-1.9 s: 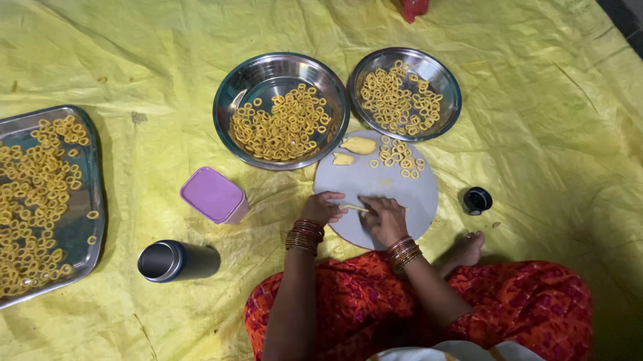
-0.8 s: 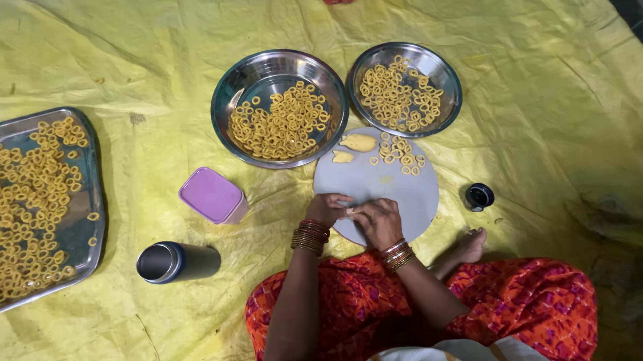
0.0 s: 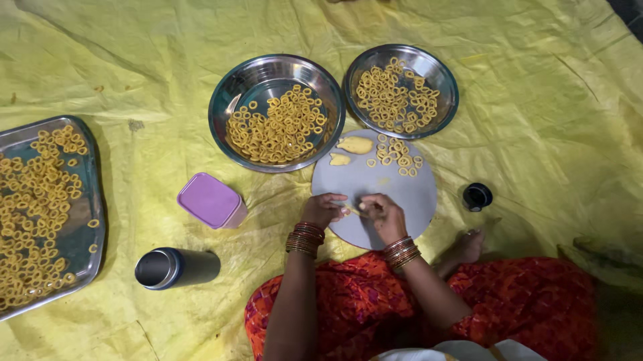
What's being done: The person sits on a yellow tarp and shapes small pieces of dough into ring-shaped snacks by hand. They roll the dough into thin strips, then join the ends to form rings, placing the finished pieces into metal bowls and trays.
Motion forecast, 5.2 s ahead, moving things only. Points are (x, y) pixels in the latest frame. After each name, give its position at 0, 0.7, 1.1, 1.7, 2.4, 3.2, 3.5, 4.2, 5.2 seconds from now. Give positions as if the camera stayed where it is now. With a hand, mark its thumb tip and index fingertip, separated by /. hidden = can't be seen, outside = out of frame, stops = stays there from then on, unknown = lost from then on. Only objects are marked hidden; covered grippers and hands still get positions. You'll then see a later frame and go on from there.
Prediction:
thin yellow dough strip: (355, 211) (367, 218) (367, 218) (367, 218) (367, 218) (381, 221) (377, 214) (382, 208) (381, 205)
left hand: (347, 211)/(346, 199) (339, 210)/(332, 200) (335, 213)/(330, 202) (344, 233)/(332, 205) (362, 256)/(356, 234) (423, 298)/(416, 287) (428, 296)/(421, 285) (415, 289)/(405, 285) (336, 220)/(332, 219)
right hand: (368, 207)/(364, 197) (403, 187)/(395, 166) (382, 224)/(400, 199) (374, 232)/(399, 201) (382, 243)/(403, 212) (408, 225)/(412, 204) (401, 215)/(398, 212) (366, 241)/(377, 202) (359, 230)/(366, 196)

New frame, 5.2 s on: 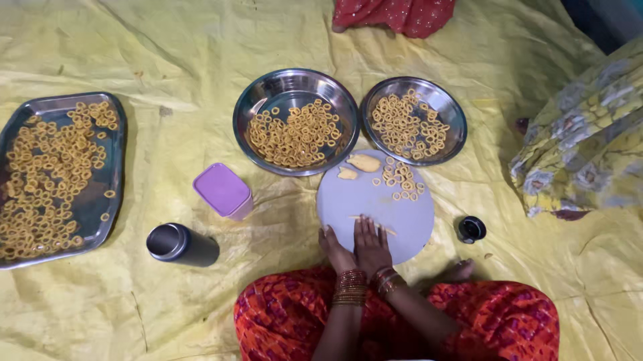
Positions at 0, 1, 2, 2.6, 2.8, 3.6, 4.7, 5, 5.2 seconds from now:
thin yellow dough strip: (372, 224) (371, 219) (366, 222) (363, 224) (374, 228) (372, 218) (373, 215) (369, 217) (360, 213)
left hand: (328, 230)/(324, 229) (333, 228)/(323, 227) (335, 226)/(323, 223) (334, 223)/(323, 220) (335, 228)/(327, 224) (334, 226)/(326, 223) (336, 228)/(325, 224) (359, 248)/(336, 232) (376, 264)/(359, 238)
right hand: (348, 244)/(359, 213) (351, 241)/(362, 212) (353, 243)/(365, 216) (361, 245)/(368, 223) (351, 240)/(356, 214) (348, 227)/(358, 200) (339, 220)/(355, 192) (342, 217)/(355, 196) (347, 214)/(353, 197)

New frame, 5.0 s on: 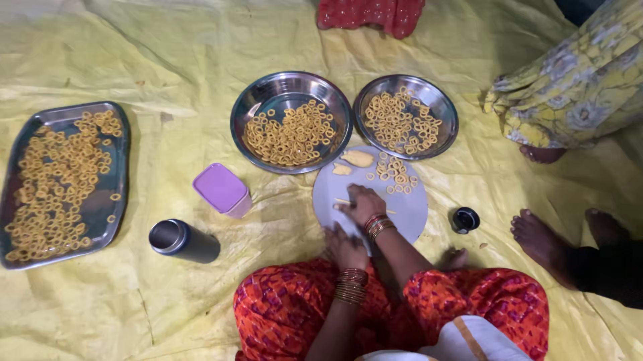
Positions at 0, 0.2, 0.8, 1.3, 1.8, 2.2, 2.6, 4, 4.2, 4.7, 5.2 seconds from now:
thin yellow dough strip: (364, 207) (355, 203) (359, 201) (360, 204) (375, 219) (373, 213) (362, 216) (370, 208) (364, 217) (365, 211) (366, 207)
left hand: (356, 237)/(333, 224) (374, 253)/(356, 228) (369, 263)/(359, 234) (373, 269)/(361, 238) (380, 278)/(363, 240) (377, 275)/(364, 244) (373, 271)/(359, 244) (366, 273)/(364, 254) (367, 279)/(368, 259) (364, 273)/(361, 256) (364, 272)/(360, 255)
right hand: (337, 208)/(350, 188) (343, 205)/(349, 189) (387, 231)/(389, 204) (389, 215)/(390, 210) (402, 219)/(393, 214) (399, 216)/(390, 208) (400, 239)/(394, 226) (378, 233)/(397, 208) (374, 247)/(389, 222) (376, 237)/(391, 214) (375, 233)/(394, 211)

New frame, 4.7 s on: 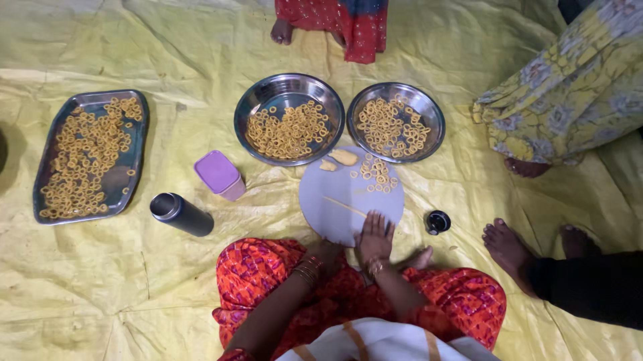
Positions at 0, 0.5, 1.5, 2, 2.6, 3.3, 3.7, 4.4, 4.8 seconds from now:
left hand: (340, 263)/(340, 248) (341, 262)/(339, 246) (323, 228)/(323, 222) (324, 233)/(323, 215) (327, 233)/(323, 214) (328, 237)/(325, 223) (327, 233)/(329, 211) (323, 238)/(329, 213) (320, 234)/(328, 212)
right hand: (356, 231)/(373, 212) (355, 227)/(374, 209) (342, 223)/(361, 201) (347, 222)/(361, 206) (377, 192)/(381, 191) (354, 209)/(360, 195) (341, 210)/(363, 190) (333, 237)/(357, 211) (336, 230)/(358, 204)

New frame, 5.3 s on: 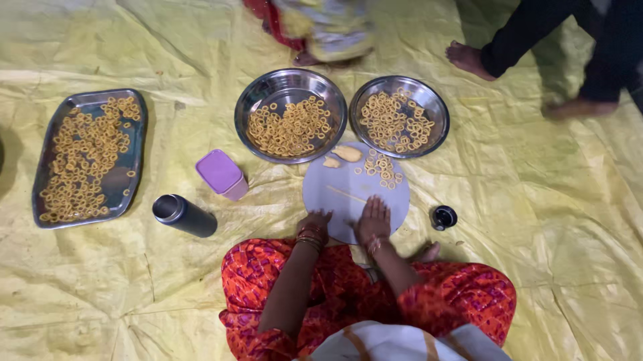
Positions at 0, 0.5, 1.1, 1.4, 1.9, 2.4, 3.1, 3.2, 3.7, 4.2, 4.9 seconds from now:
thin yellow dough strip: (353, 196) (355, 200) (353, 207) (357, 192) (362, 195) (364, 197) (363, 202) (363, 195) stops
left hand: (323, 234)/(332, 210) (322, 236)/(333, 212) (329, 225)/(331, 213) (325, 220)/(330, 208) (327, 232)/(332, 209) stops
right hand: (347, 220)/(372, 196) (351, 227)/(377, 202) (349, 242)/(374, 217) (360, 207)/(387, 192) (362, 214)/(392, 197) (363, 218)/(393, 201) (366, 225)/(396, 208) (367, 219)/(398, 204) (365, 222)/(395, 206) (366, 230)/(397, 215) (370, 225)/(399, 211)

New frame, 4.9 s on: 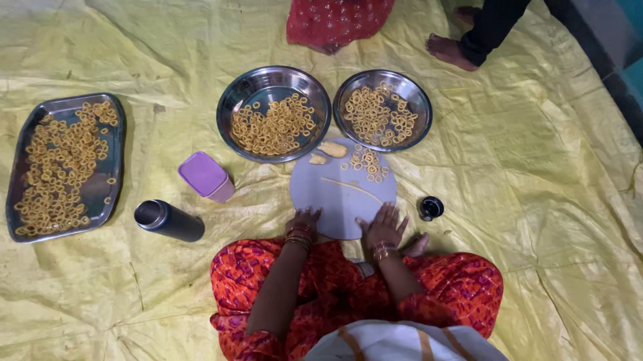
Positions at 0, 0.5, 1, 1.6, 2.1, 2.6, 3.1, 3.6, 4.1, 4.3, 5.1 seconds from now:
right hand: (359, 218)/(387, 202) (354, 211)/(382, 194) (350, 201)/(373, 182) (342, 217)/(368, 195) (340, 222)/(369, 203) (341, 206)/(364, 187) (337, 204)/(363, 185) (339, 206)/(365, 182) (335, 211)/(356, 187) stops

